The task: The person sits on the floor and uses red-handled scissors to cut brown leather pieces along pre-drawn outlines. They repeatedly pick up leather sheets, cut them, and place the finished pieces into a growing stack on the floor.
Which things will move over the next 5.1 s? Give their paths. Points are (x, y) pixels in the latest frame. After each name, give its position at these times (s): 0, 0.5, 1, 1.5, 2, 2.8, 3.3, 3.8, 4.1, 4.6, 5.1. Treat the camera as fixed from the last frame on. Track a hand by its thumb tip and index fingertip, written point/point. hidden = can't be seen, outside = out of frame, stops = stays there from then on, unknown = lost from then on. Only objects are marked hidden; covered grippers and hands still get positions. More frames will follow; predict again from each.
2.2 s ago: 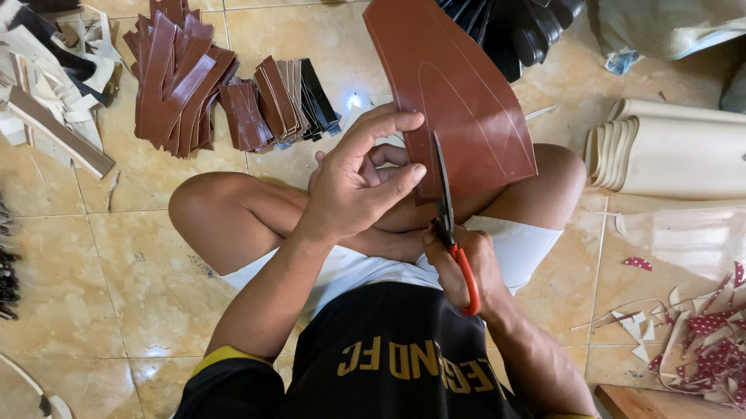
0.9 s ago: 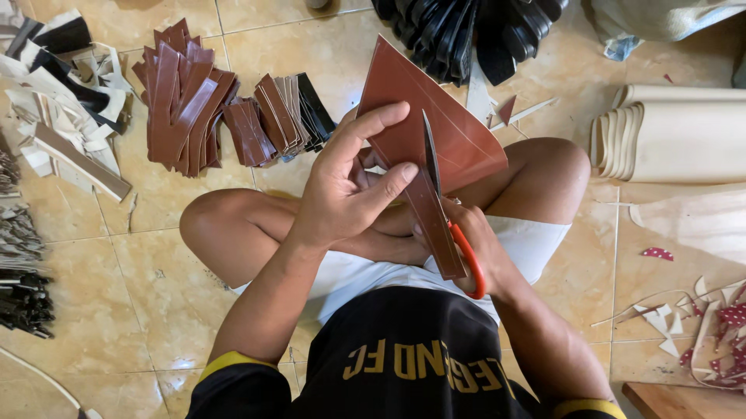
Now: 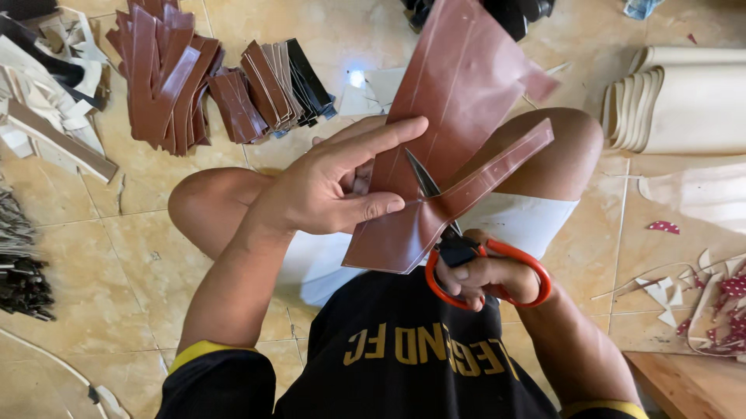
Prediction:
red-handled scissors: (450, 233) (453, 232) (464, 255) (453, 194) (452, 191) (467, 215) (480, 212) (449, 213) (447, 212) (449, 214) (455, 204)
small V-shaped brown leather piece: (425, 157) (410, 152) (414, 148) (419, 165) (430, 222) (370, 252) (341, 33) (374, 79) (381, 57) (377, 55) (402, 65)
left hand: (394, 210)/(415, 129) (405, 210)/(393, 129) (418, 176)/(394, 92) (431, 190)/(411, 107) (439, 176)/(424, 103) (409, 223)/(431, 179) (318, 100)/(314, 82) (414, 160)/(411, 118) (423, 161)/(408, 86) (411, 155)/(396, 75) (427, 171)/(410, 87)
right hand: (465, 273)/(462, 285) (437, 278)/(423, 250) (437, 257)/(436, 262) (453, 202)/(440, 198) (418, 210)/(424, 189) (455, 239)/(457, 232) (461, 220)/(465, 237) (430, 228)/(434, 216) (428, 227)/(436, 217) (431, 227)/(440, 243) (429, 214)/(435, 216)

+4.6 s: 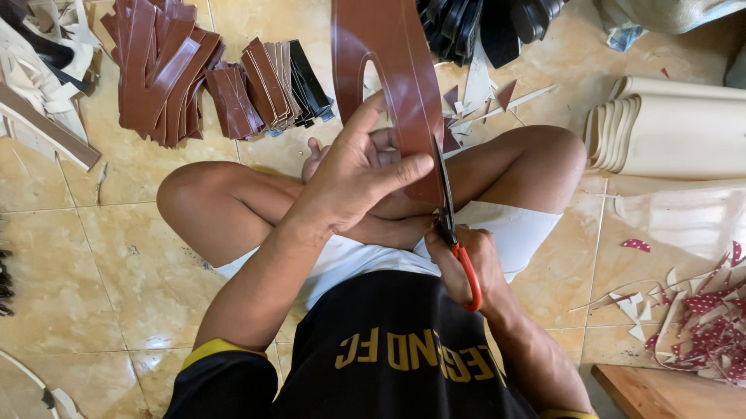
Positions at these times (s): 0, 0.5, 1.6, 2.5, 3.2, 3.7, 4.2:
red-handled scissors: (449, 223) (456, 214) (457, 211) (465, 207) (512, 217) (433, 219) (416, 205)
small V-shaped brown leather piece: (396, 64) (418, 76) (419, 131) (435, 163) (62, 59) (277, 96) (331, 95)
left hand: (423, 162)/(410, 85) (437, 179)/(424, 98) (438, 172)/(426, 97) (447, 179)/(442, 126) (1, 108)/outside (225, 123)/(179, 84) (310, 137)/(280, 73)
right hand: (431, 235)/(438, 251) (430, 222)/(435, 224) (434, 229)/(428, 211) (429, 216)/(439, 211) (497, 220)/(492, 236) (418, 233)/(427, 235) (398, 227)/(409, 226)

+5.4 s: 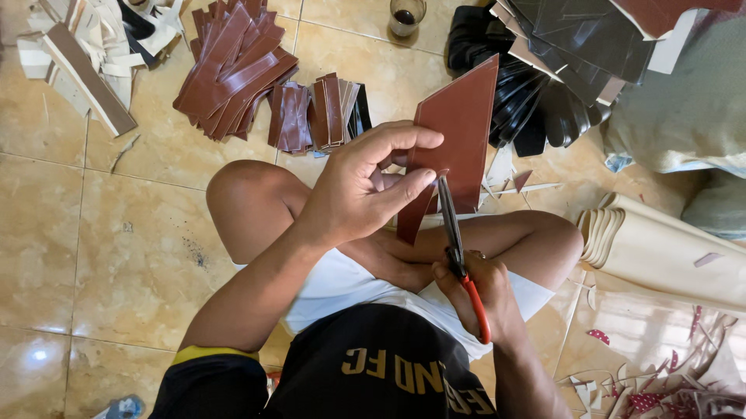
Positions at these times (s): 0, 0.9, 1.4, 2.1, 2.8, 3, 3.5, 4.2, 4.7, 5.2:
red-handled scissors: (457, 258) (456, 264) (508, 281) (521, 289) (528, 300) (538, 310) (547, 308) (534, 318) (529, 339) (485, 372)
small V-shaped brown leather piece: (452, 145) (264, 39) (236, 70) stops
large brown leather sheet with outlines: (664, 12) (664, 12) (664, 12) outside outside outside outside outside outside (628, 332)
left hand: (422, 179)/(430, 141) (248, 78)/(228, 61) (353, 75)/(348, 53) outside (652, 110)/(680, 64) (598, 166)/(618, 124) (562, 207)/(579, 174) (565, 229)/(584, 202) (555, 278)/(567, 252) (509, 301)/(527, 246)
right hand: (439, 269)/(442, 271) (440, 273)/(445, 274) (499, 280)/(503, 291) (510, 281)/(513, 295) (516, 298)/(519, 303) (526, 321)/(519, 307) (530, 319)/(522, 295) (527, 329)/(519, 336) (520, 346)/(513, 346) (478, 382)/(473, 408)

